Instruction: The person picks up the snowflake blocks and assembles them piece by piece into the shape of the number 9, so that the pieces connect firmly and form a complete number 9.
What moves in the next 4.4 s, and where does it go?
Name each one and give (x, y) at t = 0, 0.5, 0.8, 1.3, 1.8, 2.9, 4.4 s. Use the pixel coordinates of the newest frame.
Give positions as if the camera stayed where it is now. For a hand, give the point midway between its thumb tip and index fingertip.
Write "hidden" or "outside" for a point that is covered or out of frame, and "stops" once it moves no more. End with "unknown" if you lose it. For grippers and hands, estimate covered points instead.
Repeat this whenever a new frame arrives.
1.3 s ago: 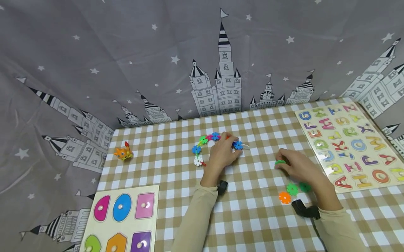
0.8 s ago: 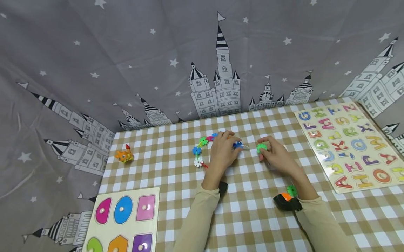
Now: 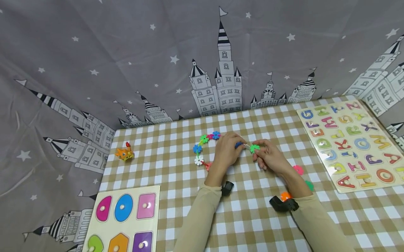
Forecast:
light green snowflake block: (254, 148) (253, 148) (252, 150) (252, 150) (253, 152) (253, 152) (248, 141)
orange snowflake block: (285, 197) (285, 197) (285, 197) (285, 197) (285, 197) (280, 173) (255, 143)
right hand: (246, 146) (244, 146) (243, 148) (248, 146) (271, 181) (268, 175) (247, 144)

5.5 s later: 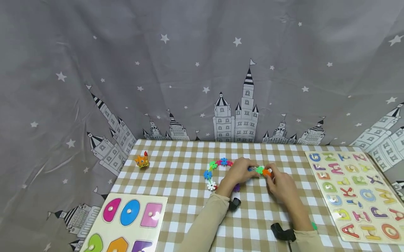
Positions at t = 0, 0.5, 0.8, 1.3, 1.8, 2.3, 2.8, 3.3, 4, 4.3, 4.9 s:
left hand: (253, 170) (252, 168) (252, 168) (252, 168) (253, 170) (250, 171) (251, 172) (242, 171) (239, 175) (238, 169) (233, 172)

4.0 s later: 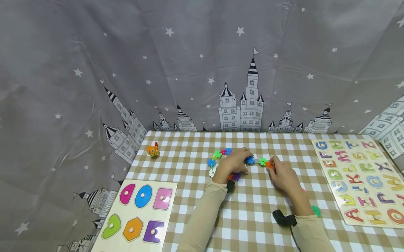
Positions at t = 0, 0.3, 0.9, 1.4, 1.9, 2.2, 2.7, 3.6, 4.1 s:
pink snowflake block: (303, 191) (303, 191) (303, 191) (303, 191) (301, 191) (299, 192) (290, 171) (274, 172) (274, 171)
left hand: (244, 163) (243, 159) (238, 161) (238, 160) (238, 159) (238, 160) (243, 159) (258, 161) (255, 160)
right hand: (260, 165) (260, 166) (261, 166) (275, 165) (289, 188) (288, 192) (281, 170) (266, 170) (267, 169)

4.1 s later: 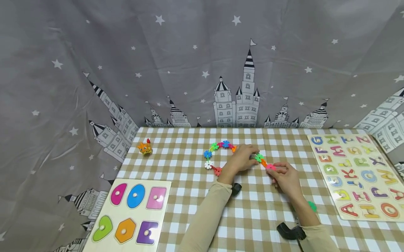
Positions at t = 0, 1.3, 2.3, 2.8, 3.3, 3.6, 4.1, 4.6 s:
right hand: (263, 166) (262, 167) (261, 167) (259, 167) (259, 169) (258, 169) (259, 169) (272, 169)

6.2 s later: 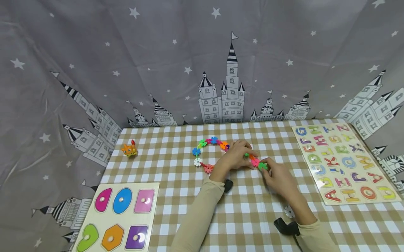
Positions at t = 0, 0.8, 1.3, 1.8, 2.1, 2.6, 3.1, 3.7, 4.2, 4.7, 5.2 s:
dark green snowflake block: (294, 197) (294, 197) (294, 197) (294, 197) (292, 192) (286, 188) (268, 172) (267, 171) stops
right hand: (254, 166) (253, 166) (253, 168) (261, 170) (278, 191) (276, 189) (260, 171) (261, 170) (259, 169) (258, 169) (265, 169)

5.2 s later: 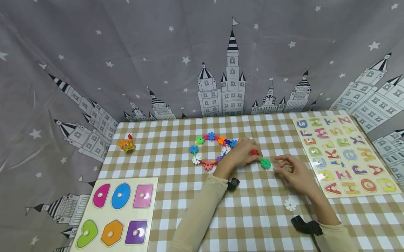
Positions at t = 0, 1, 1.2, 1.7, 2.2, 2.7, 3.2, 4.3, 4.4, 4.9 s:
multicolored snowflake block assembly: (211, 137) (212, 136) (212, 136) (212, 136) (212, 136) (211, 137) (211, 137) (238, 140) stops
pink snowflake block: (254, 153) (256, 154) (258, 156) (257, 157) (257, 156) (255, 156) (256, 157) (233, 174) stops
green snowflake block: (261, 159) (261, 159) (261, 160) (261, 159) (262, 158) (260, 158) (261, 159) (228, 179) stops
dark green snowflake block: (266, 163) (266, 163) (266, 164) (267, 163) (267, 162) (266, 162) (266, 163) (225, 185) stops
white snowflake block: (290, 204) (285, 184) (279, 175) (273, 168) (273, 167) (273, 167) (272, 167) (219, 191) stops
left hand: (254, 158) (253, 158) (257, 161) (259, 163) (259, 163) (258, 163) (258, 162) (218, 142) (218, 143) (214, 145)
right hand: (265, 164) (275, 184) (272, 173) (267, 167) (266, 167) (265, 167) (263, 167) (245, 167) (242, 164) (234, 150)

